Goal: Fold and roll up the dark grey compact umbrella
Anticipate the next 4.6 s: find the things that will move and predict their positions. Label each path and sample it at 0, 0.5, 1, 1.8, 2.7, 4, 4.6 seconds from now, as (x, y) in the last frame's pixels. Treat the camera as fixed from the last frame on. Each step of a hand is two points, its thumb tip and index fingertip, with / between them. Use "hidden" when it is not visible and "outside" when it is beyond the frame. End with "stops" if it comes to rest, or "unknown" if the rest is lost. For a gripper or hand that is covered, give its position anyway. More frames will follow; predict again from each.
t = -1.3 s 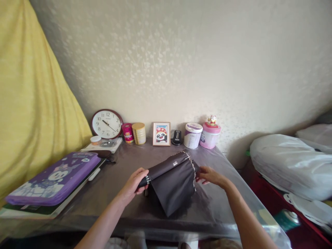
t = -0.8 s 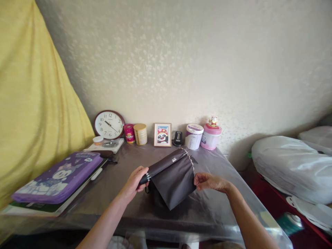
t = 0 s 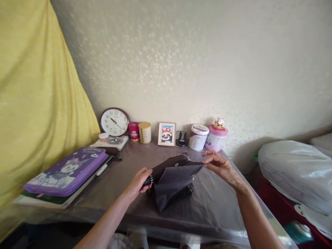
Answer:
dark grey compact umbrella: (173, 178) (176, 179) (175, 181) (175, 181) (178, 184) (169, 173) (169, 174)
left hand: (153, 170)/(149, 177) (158, 175)/(154, 181) (158, 179)/(158, 167) (150, 171)/(157, 170) (158, 175)/(160, 171) (148, 165)/(149, 169) (148, 165)/(149, 171)
right hand: (205, 165)/(205, 164) (194, 148)/(194, 147) (179, 159)/(178, 157) (193, 155)/(191, 157) (194, 153)/(193, 155) (198, 186)/(198, 183) (197, 186)/(194, 182)

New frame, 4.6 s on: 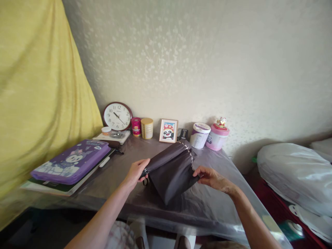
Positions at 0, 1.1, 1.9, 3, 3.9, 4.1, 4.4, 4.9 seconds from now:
dark grey compact umbrella: (171, 169) (178, 179) (180, 182) (175, 177) (168, 163) (167, 162) (166, 161) (165, 159)
left hand: (151, 159)/(151, 165) (158, 164)/(161, 176) (161, 170)/(157, 180) (155, 163)/(157, 163) (147, 156)/(150, 156) (146, 156)/(149, 156) (145, 156)/(148, 155) (143, 155)/(146, 156)
right hand: (198, 181)/(195, 177) (190, 148)/(189, 146) (190, 157)/(188, 153) (190, 160)/(188, 154) (191, 178)/(193, 174) (190, 174)/(192, 172) (191, 177)/(188, 173) (194, 167)/(193, 168)

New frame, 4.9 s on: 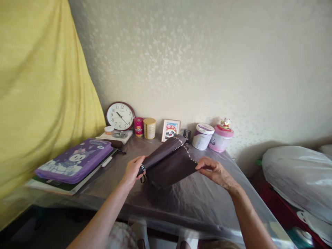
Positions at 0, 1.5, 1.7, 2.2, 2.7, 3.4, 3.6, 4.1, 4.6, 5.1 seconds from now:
dark grey compact umbrella: (168, 160) (175, 175) (176, 173) (175, 170) (171, 163) (168, 161) (167, 161) (168, 160) (176, 168) (178, 169)
left hand: (146, 156)/(149, 157) (161, 166)/(162, 168) (159, 164)/(158, 159) (155, 161)/(158, 161) (150, 157)/(153, 157) (148, 156)/(151, 156) (147, 156)/(150, 156) (147, 157)/(149, 158) (157, 164)/(160, 170) (161, 168)/(164, 177)
right hand: (198, 169)/(197, 170) (185, 158)/(183, 160) (199, 151)/(196, 152) (207, 150)/(204, 152) (191, 184)/(190, 179) (188, 180)/(185, 176) (190, 178)/(188, 174) (198, 165)/(195, 165) (197, 150)/(196, 148) (194, 147)/(194, 146)

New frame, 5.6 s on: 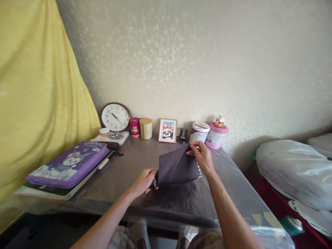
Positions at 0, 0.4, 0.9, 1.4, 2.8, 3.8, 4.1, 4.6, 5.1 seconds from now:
dark grey compact umbrella: (177, 168) (178, 172) (174, 176) (174, 178) (170, 162) (168, 162) (169, 168) (170, 172) (171, 173)
left hand: (161, 168)/(161, 178) (162, 170)/(162, 180) (158, 168)/(161, 176) (165, 186)/(162, 180) (150, 157)/(150, 163) (147, 160)/(146, 168) (153, 165)/(151, 172) (155, 169)/(152, 176) (155, 173)/(155, 177)
right hand: (191, 145)/(191, 144) (186, 154)/(185, 154) (171, 174)/(167, 173) unknown

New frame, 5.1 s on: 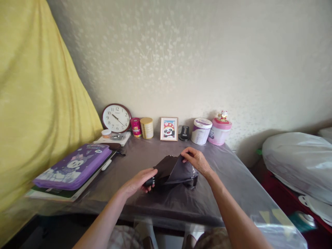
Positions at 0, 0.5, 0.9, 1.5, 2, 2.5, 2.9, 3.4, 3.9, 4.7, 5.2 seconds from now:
dark grey compact umbrella: (173, 172) (173, 171) (173, 172) (170, 162) (169, 162) (168, 162) (169, 161) (171, 168) (171, 167) (171, 164) (171, 164)
left hand: (157, 172)/(157, 176) (161, 181)/(158, 176) (160, 169)/(157, 180) (150, 156)/(148, 169) (147, 155)/(146, 167) (147, 155)/(146, 166) (149, 158)/(147, 168) (155, 162)/(155, 173) (158, 165)/(156, 159) (153, 161)/(155, 159) (154, 162)/(159, 164)
right hand: (183, 154)/(183, 156) (179, 154)/(178, 156) (186, 156)/(185, 154) (193, 165)/(192, 165) (196, 161)/(191, 168) (193, 176)/(189, 174) (196, 163)/(193, 157) (191, 147)/(190, 144) (186, 149)/(185, 147) (191, 164)/(189, 173) (179, 151)/(179, 155)

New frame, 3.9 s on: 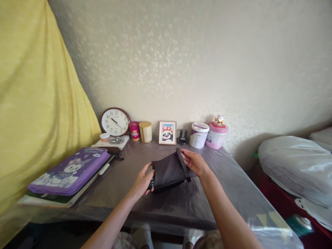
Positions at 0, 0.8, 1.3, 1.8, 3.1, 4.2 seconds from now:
dark grey compact umbrella: (170, 171) (169, 167) (169, 167) (171, 166) (175, 166) (178, 166)
left hand: (156, 169)/(154, 163) (152, 165)/(154, 163) (153, 166)/(157, 168) (167, 181)/(169, 173) (174, 188)/(170, 188) (179, 192)/(176, 188)
right hand: (184, 152)/(183, 150) (188, 167)/(187, 176) (178, 155)/(177, 158) (180, 152)/(176, 156) (184, 151)/(180, 152) (181, 152)/(180, 152)

